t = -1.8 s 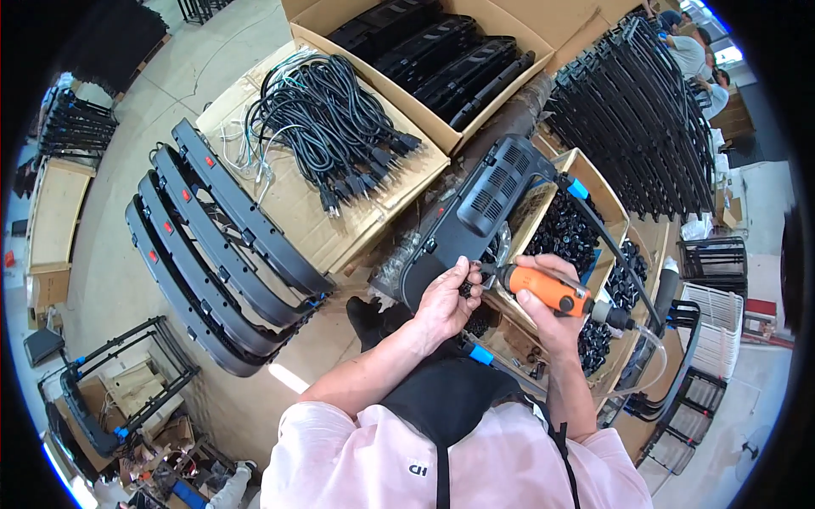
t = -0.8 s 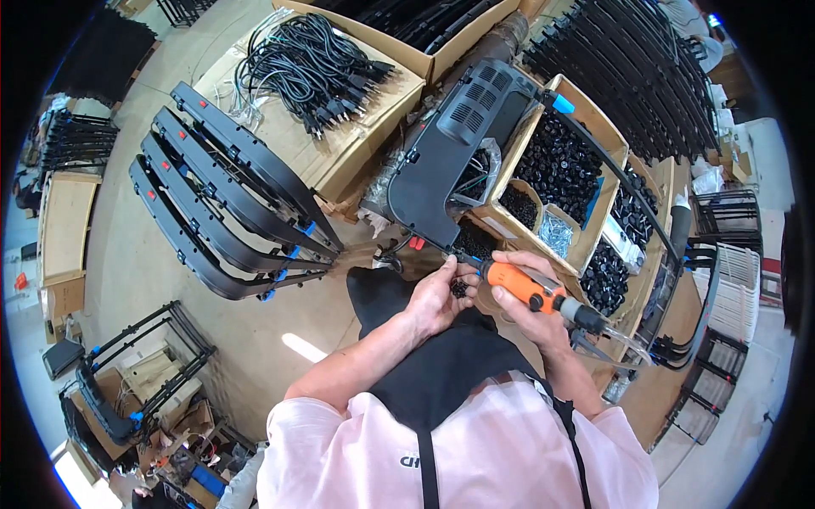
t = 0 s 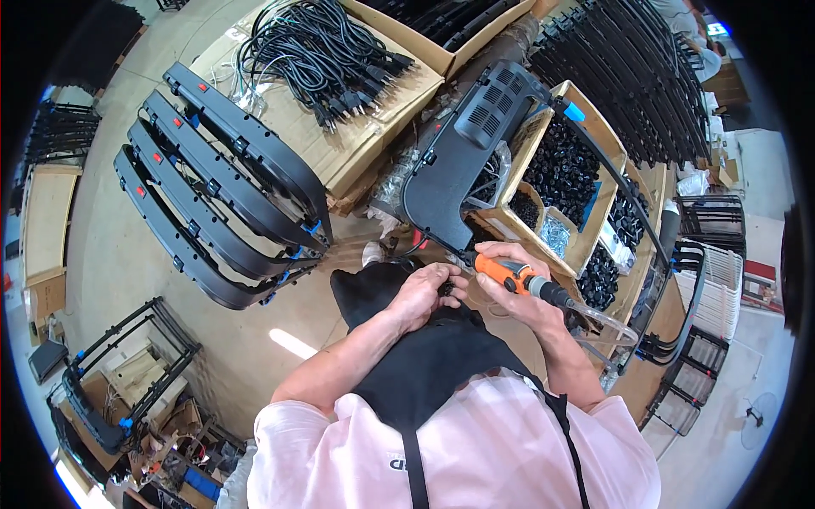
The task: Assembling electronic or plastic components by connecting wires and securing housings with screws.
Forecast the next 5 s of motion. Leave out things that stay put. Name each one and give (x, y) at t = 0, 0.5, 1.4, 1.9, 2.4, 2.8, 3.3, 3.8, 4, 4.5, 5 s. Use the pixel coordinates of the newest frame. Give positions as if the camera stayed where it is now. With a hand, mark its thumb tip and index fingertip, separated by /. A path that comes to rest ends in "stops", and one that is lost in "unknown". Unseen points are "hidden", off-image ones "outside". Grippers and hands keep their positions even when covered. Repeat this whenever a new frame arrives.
orange pneumatic screwdriver: (509, 275) (527, 275) (521, 268) (507, 268) (477, 255) (475, 248) (497, 233) (510, 223) (512, 219) (495, 189) (457, 182)
handful of small black screws: (446, 289) (445, 285) (430, 264) (435, 263) (437, 271) (430, 273) (422, 268) (422, 236) (429, 225) (441, 226) (433, 240)
left hand: (444, 263)/(459, 274) (446, 257)/(459, 268) (425, 235)/(438, 244) (429, 234)/(443, 242) (431, 249)/(448, 255) (427, 250)/(443, 256) (428, 241)/(438, 239) (418, 203)/(431, 214) (422, 194)/(436, 203) (429, 200)/(449, 205) (434, 216)/(450, 222)
right hand: (484, 278)/(488, 255) (497, 279)/(504, 248) (491, 277)/(502, 237) (475, 275)/(485, 239) (450, 258)/(454, 228) (448, 256)/(449, 231) (465, 244)/(472, 206) (478, 233)/(492, 191) (477, 228)/(490, 187) (461, 196)/(474, 159) (433, 189)/(435, 165)

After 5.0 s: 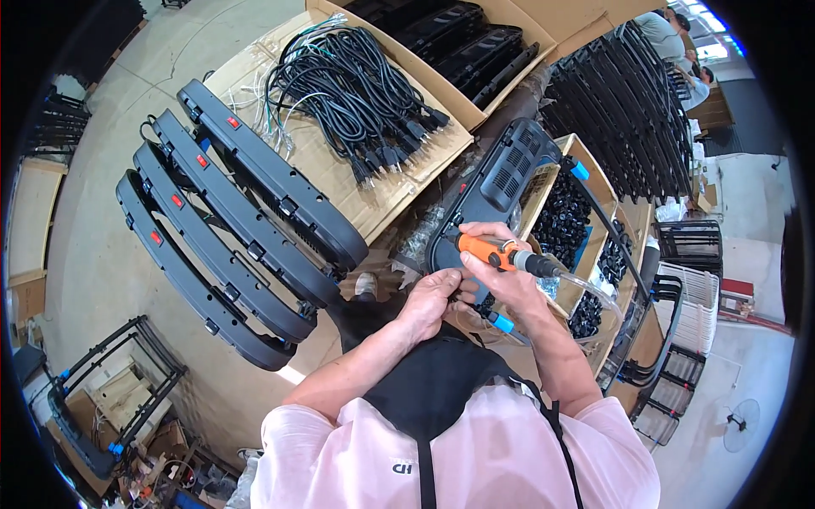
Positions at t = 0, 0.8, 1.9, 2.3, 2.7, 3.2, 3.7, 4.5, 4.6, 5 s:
orange pneumatic screwdriver: (492, 252) (556, 272) (614, 155) (600, 151) (600, 150) (616, 159) (615, 155) (587, 124) (584, 124) (581, 123)
handful of small black screws: (455, 294) (465, 259) (543, 234) (540, 222) (538, 206) (544, 171) (545, 167) (544, 189) (544, 189) (539, 185)
left hand: (458, 273)/(471, 278) (463, 229)/(473, 239) (549, 217)/(554, 221) (549, 203)/(553, 207) (542, 186)/(546, 190) (538, 146)/(545, 153) (537, 143)/(547, 148) (546, 169)/(555, 174) stops
right hand: (468, 256)/(472, 234) (528, 277)/(546, 240) (600, 154)/(604, 139) (587, 153)/(589, 142) (586, 151)/(588, 140) (601, 158)/(604, 140) (599, 153)/(603, 135) (573, 127)/(574, 114) (570, 128)/(571, 115) (565, 128)/(567, 113)

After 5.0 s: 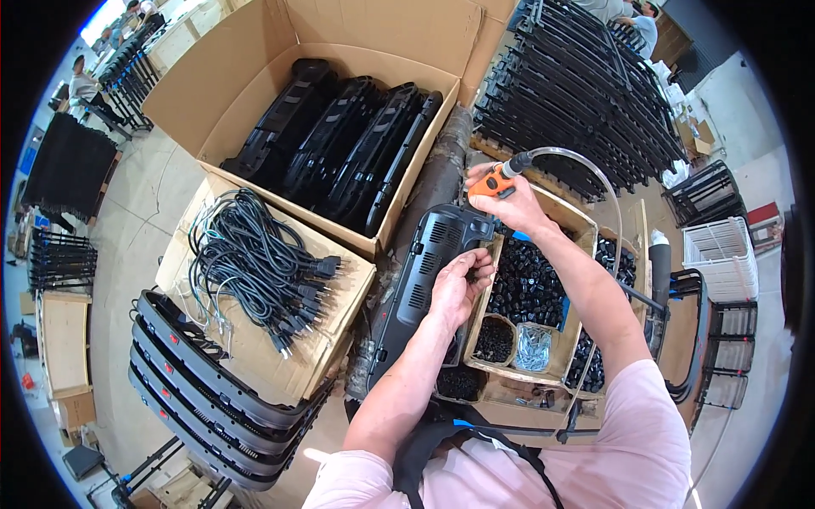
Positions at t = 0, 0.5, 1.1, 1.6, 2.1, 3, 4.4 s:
orange pneumatic screwdriver: (494, 183) (515, 217) (484, 209) (452, 200) (445, 201) (601, 477) (504, 389)
handful of small black screws: (471, 275) (451, 260) (452, 264) (464, 316) (452, 355) hidden hidden
left hand: (470, 253)/(482, 251) (435, 236)/(448, 237) (437, 244)/(453, 240) (457, 296)/(468, 290) (446, 336)/(461, 331) (475, 363)/(482, 369) (497, 427)/(492, 421)
right hand: (474, 202)/(474, 179) (490, 234)/(490, 197) (460, 229)/(459, 193) (433, 221)/(433, 195) (428, 222)/(428, 194) (586, 475)/(610, 448) (530, 443)/(523, 443)

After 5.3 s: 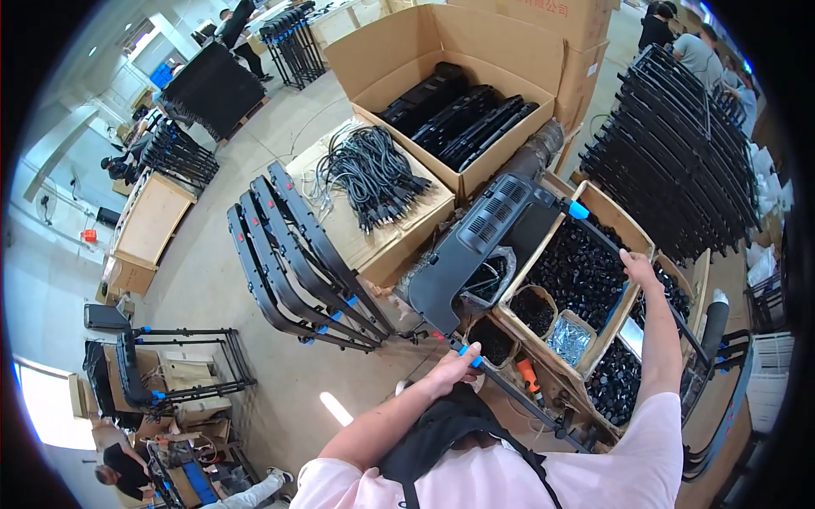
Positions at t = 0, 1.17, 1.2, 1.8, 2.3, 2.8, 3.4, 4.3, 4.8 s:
black tube frame with vented plastic housing: (474, 244) (225, 217) (212, 256) (230, 470) (239, 372) (239, 290) (252, 274) (272, 302) (272, 302)
left hand: (477, 346)/(479, 358) (358, 336)/(369, 333) (342, 339)/(354, 336) (215, 374)/(218, 364) (232, 310)/(231, 306) (256, 255)/(257, 247) (275, 244)/(273, 234) (309, 388)/(309, 391) (379, 408)/(381, 403)

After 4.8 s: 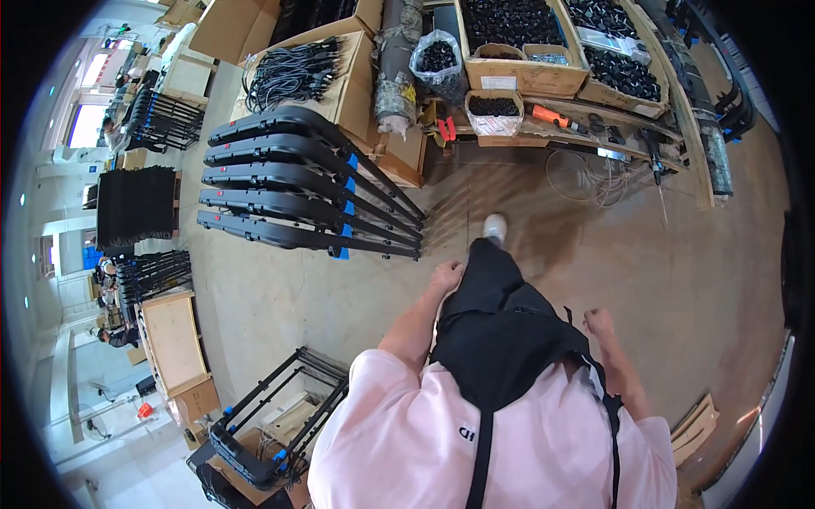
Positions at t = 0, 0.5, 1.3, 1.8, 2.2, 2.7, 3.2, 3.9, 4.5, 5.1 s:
black tube frame with slim red-switch panel: hidden hidden hidden (733, 76) hidden hidden (773, 198) outside (391, 5) (411, 5)
black pistol-grip air drill: (652, 148) (652, 148) (652, 148) (652, 148) (652, 148) (652, 148) (652, 148) (652, 148) (652, 148) (695, 152)
left hand: (462, 265)/(460, 264) (501, 222)/(495, 225) (519, 236)/(514, 236) (518, 207)/(515, 214) (621, 102)/(616, 101) (772, 207)/(768, 213) unknown
right hand: (587, 313)/(586, 320) (623, 297)/(619, 302) (744, 109)/(731, 110) (742, 100)/(732, 99) unknown

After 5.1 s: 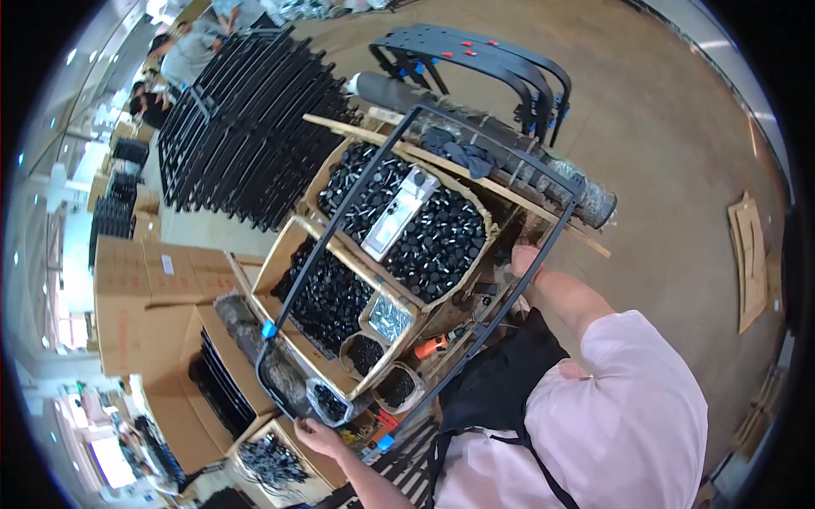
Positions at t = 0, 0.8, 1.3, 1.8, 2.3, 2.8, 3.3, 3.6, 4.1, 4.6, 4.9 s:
black tube frame with slim red-switch panel: (278, 397) (291, 418) stops
black pistol-grip air drill: (549, 247) (614, 206) (607, 185) (602, 190) (605, 185) (475, 104) (394, 72) (395, 73) (401, 78) (386, 64) (327, 153)
left hand: (308, 422)/(298, 423) (580, 165)/(580, 160) (604, 165)/(604, 168) (599, 172)/(599, 172) (609, 162)/(608, 167) (469, 80)/(476, 85) (385, 57)/(393, 61) (386, 59)/(394, 62) (392, 63)/(399, 66) (376, 51)/(382, 54) (312, 137)/(321, 136)
right hand: (509, 263)/(517, 258) (619, 230)/(623, 229) (604, 206)/(613, 207) (602, 212)/(610, 219) (607, 211)/(609, 213) (481, 123)/(496, 128) (403, 84)/(412, 87) (405, 84)/(415, 88) (409, 96)/(414, 98) (394, 84)/(400, 84) (336, 166)/(349, 162)

